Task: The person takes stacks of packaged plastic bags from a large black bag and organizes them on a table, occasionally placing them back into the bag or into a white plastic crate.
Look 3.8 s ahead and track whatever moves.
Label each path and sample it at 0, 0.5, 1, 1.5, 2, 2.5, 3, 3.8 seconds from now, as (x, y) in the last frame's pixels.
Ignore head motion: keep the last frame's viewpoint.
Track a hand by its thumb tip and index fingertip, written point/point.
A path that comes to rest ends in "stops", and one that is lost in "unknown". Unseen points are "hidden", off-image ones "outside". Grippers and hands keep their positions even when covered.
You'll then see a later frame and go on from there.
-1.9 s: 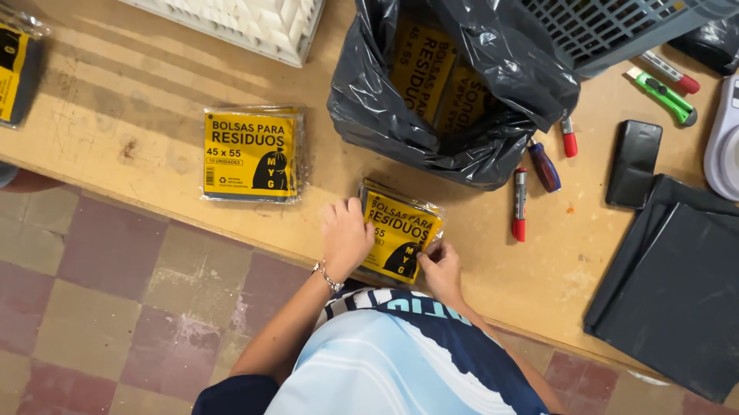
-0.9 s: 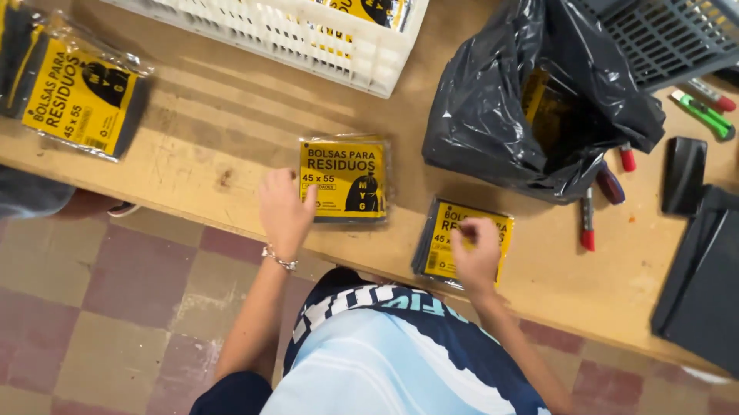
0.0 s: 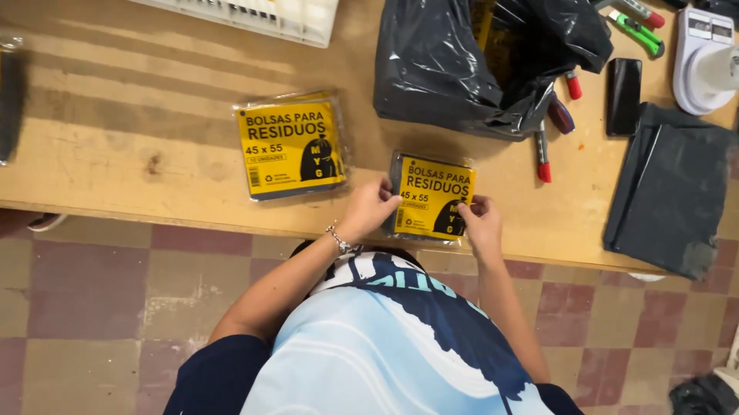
left hand: (405, 203)/(395, 194) (405, 198)/(402, 184) (410, 188)/(406, 172) (409, 188)/(400, 174) (409, 188)/(405, 173) (295, 161)/(267, 148) (274, 164)/(263, 155) (281, 156)/(252, 141)
right hand: (454, 203)/(468, 197) (458, 208)/(461, 201) (458, 202)/(467, 193) (457, 201)/(465, 192) (458, 201)/(466, 193) (434, 191)/(444, 178) (331, 163)/(345, 133) (325, 157)/(337, 138)

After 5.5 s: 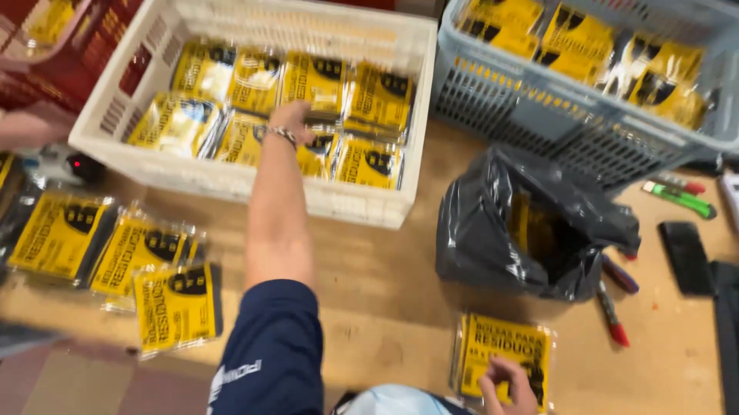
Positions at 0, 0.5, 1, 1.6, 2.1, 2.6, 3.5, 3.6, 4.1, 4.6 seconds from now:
stack of yellow trash bag packs: (505, 361) (505, 361) (505, 361) (505, 361) (505, 361) (505, 361) (489, 360) (500, 361) (518, 365) (500, 395)
stack of yellow trash bag packs: (314, 85) (314, 83) (299, 16) (356, 313) (355, 312) (365, 318) hidden hidden hidden hidden
left hand: (313, 138)/(309, 106) (311, 89)/(301, 104) (307, 25)/(298, 25) (345, 314)/(332, 301) (331, 316)/(321, 321) (342, 324)/(331, 317) (480, 366)/(456, 334) (486, 358)/(460, 331) (482, 364)/(457, 340) (465, 401)/(444, 396)

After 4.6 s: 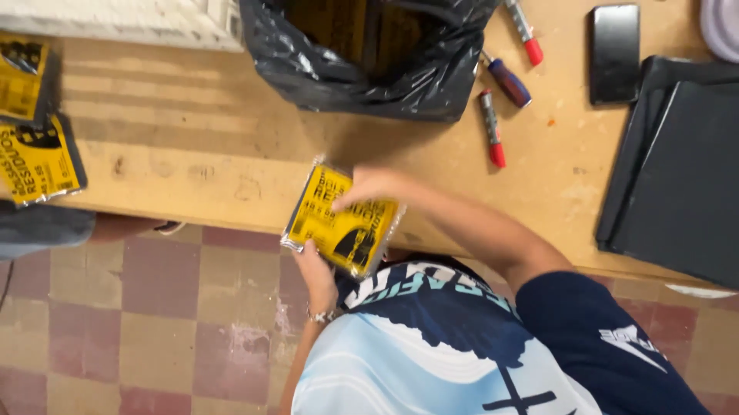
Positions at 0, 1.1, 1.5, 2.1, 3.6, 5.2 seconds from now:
stack of yellow trash bag packs: (343, 219) (450, 28) (426, 40) (442, 37) (429, 37) (442, 24)
large black plastic bag: (367, 55) (367, 55) (359, 29) (369, 34) (392, 32) hidden
left hand: (308, 226)/(301, 225) (419, 21)/(373, 51) (432, 149)/(424, 137) (445, 29)/(455, 3) (482, 19)/outside (454, 40)/outside
right hand: (319, 225)/(345, 203) (445, 22)/(458, 23) (427, 32)/(451, 27) (464, 58)/(466, 27) outside unknown

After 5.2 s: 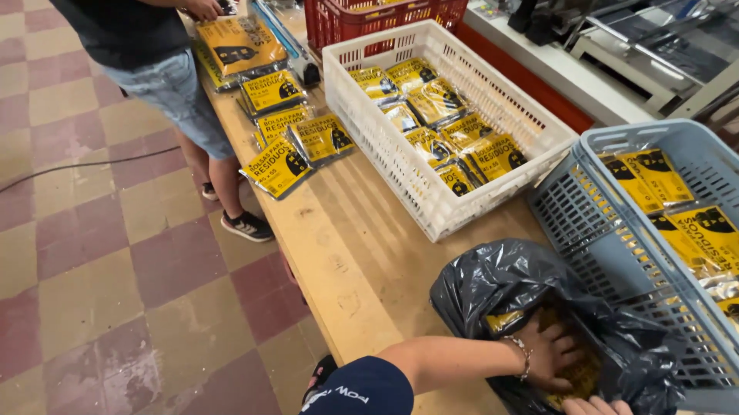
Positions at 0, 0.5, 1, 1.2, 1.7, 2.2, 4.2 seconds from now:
stack of yellow trash bag packs: (572, 369) (571, 357) (556, 358) hidden hidden hidden hidden
large black plastic bag: hidden (557, 322) (531, 333) (516, 310) (553, 312) (535, 324) hidden
left hand: (574, 387)/(585, 352) (573, 388)/(587, 354) (504, 367)/(502, 330) (462, 262)/(458, 256) (476, 251)/(474, 255) (471, 286)/(490, 258) unknown

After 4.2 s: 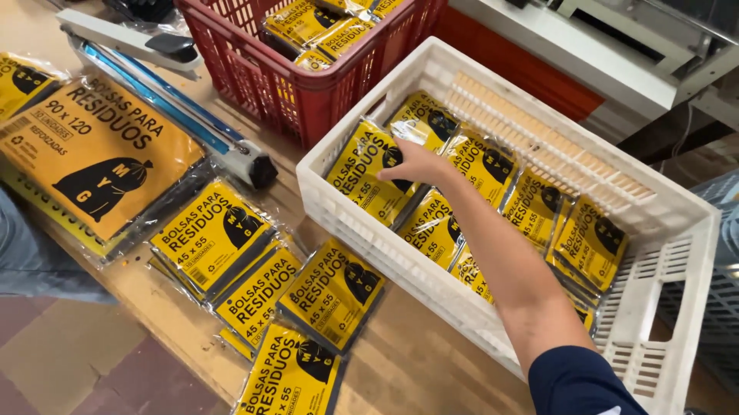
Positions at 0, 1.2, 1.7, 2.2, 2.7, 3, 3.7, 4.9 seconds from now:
stack of yellow trash bag packs: (372, 173) (388, 170) (530, 193) outside outside outside outside outside
right hand: (373, 178)/(394, 143) (400, 190)/(407, 170) (542, 229)/(555, 206) outside outside outside outside outside

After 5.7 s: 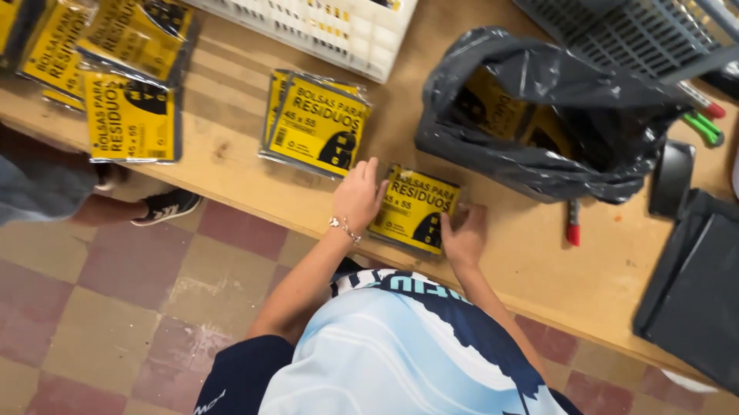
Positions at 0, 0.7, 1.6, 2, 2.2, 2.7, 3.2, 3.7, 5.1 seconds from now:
yellow trash bag packs: hidden hidden hidden hidden hidden hidden (375, 163) (412, 206) (408, 207)
left hand: (383, 179)/(372, 156) (286, 113)/(272, 106) (392, 193)/(383, 180) (289, 121)/(253, 103) (290, 122)/(279, 114) (303, 116)/(275, 108) (347, 166)/(329, 162) (366, 158)/(343, 150) (389, 202)/(380, 181)
right hand: (442, 213)/(459, 212) (339, 140)/(349, 117) (442, 216)/(448, 219) (386, 188)/(397, 171) (330, 171)/(330, 140) (330, 159)/(323, 131) (398, 165)/(419, 135) (438, 209)/(464, 196) (426, 215)/(446, 208)

